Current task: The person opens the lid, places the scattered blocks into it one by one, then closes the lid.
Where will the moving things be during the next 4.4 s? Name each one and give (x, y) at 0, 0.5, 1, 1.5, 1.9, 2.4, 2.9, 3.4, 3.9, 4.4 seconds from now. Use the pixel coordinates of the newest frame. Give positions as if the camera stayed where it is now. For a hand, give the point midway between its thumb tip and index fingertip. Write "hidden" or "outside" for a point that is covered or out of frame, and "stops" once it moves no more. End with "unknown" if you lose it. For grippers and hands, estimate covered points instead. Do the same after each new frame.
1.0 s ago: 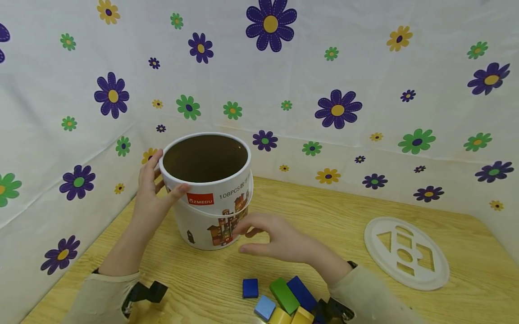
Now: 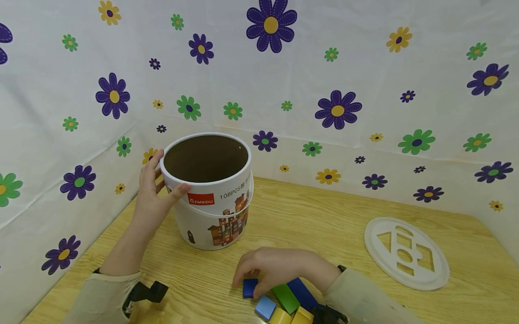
dark blue flat square block: (250, 288) (251, 289) (252, 288) (253, 288) (254, 286) (249, 273) (244, 237) (240, 192) (235, 168) (231, 167)
right hand: (246, 289) (249, 287) (250, 286) (254, 286) (255, 283) (251, 271) (246, 235) (245, 192) (240, 169) (235, 168)

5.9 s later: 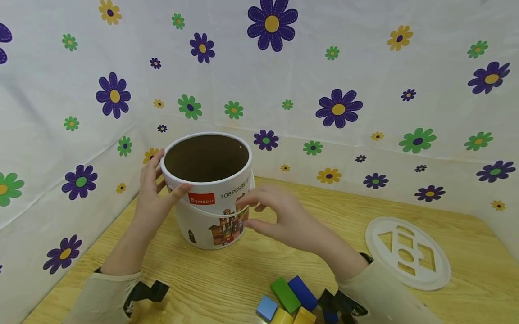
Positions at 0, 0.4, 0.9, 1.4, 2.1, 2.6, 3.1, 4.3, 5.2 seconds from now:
light blue cube block: (267, 308) (267, 308) (267, 308) (267, 308) (267, 306) (268, 303) (268, 300) (260, 239) (239, 164)
right hand: (243, 213) (250, 259) (258, 294) (263, 309) (262, 311) (265, 307) (263, 302) (258, 241) (241, 166)

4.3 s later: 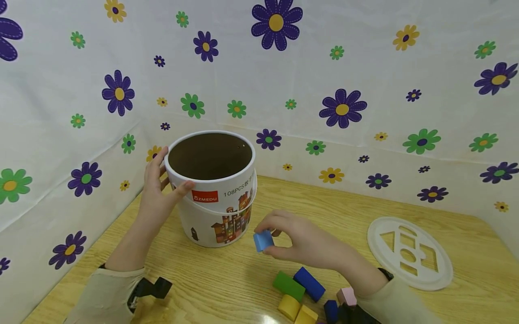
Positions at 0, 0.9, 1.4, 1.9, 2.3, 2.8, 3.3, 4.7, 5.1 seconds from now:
light blue cube block: (264, 240) (243, 165) (239, 165) (236, 169) hidden hidden hidden hidden hidden
right hand: (261, 242) (245, 167) (240, 165) (239, 167) (242, 167) (251, 184) (260, 224) (299, 312) (301, 310)

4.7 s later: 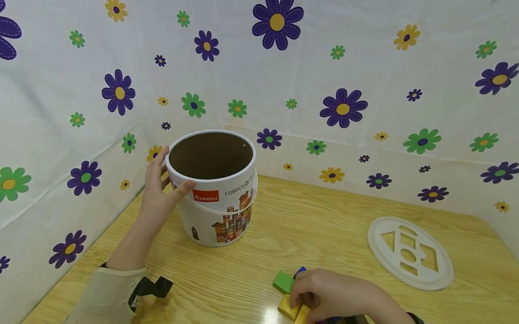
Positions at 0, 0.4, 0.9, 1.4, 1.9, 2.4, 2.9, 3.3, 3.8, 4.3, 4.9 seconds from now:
yellow arch block: (303, 316) (303, 315) (303, 313) (293, 300) (283, 265) (269, 229) (254, 184) (246, 160) (238, 161) (234, 168) hidden
right hand: (299, 312) (301, 309) (300, 302) (293, 280) (287, 246) (280, 213) (270, 172) (263, 153) (255, 154) (249, 158) (256, 174)

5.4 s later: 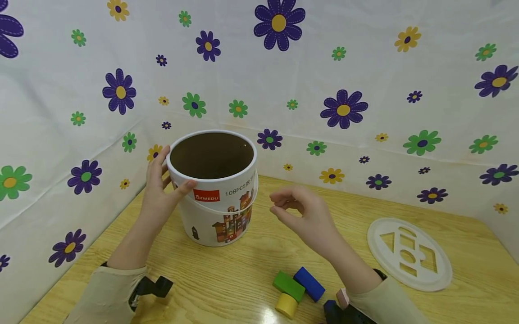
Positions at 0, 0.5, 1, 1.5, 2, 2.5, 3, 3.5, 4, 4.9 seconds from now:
purple cylinder block: hidden hidden hidden hidden outside (319, 323) (317, 322) (311, 317) (305, 310) (290, 270)
right hand: (273, 203) (288, 235) (301, 266) (313, 300) (318, 318) (316, 323) (312, 321) (306, 314) (303, 307) (290, 266)

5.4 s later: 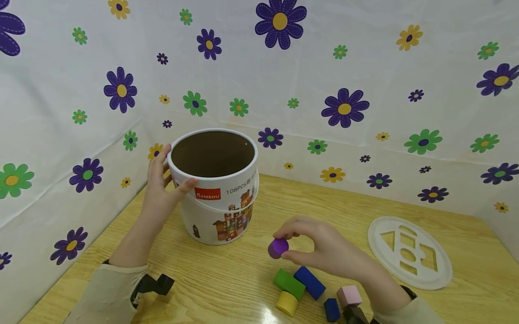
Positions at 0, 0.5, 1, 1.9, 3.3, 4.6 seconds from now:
purple cylinder block: (278, 248) (265, 222) (251, 182) (238, 162) hidden hidden
right hand: (280, 246) (269, 221) (257, 182) (245, 162) (266, 198) (283, 268)

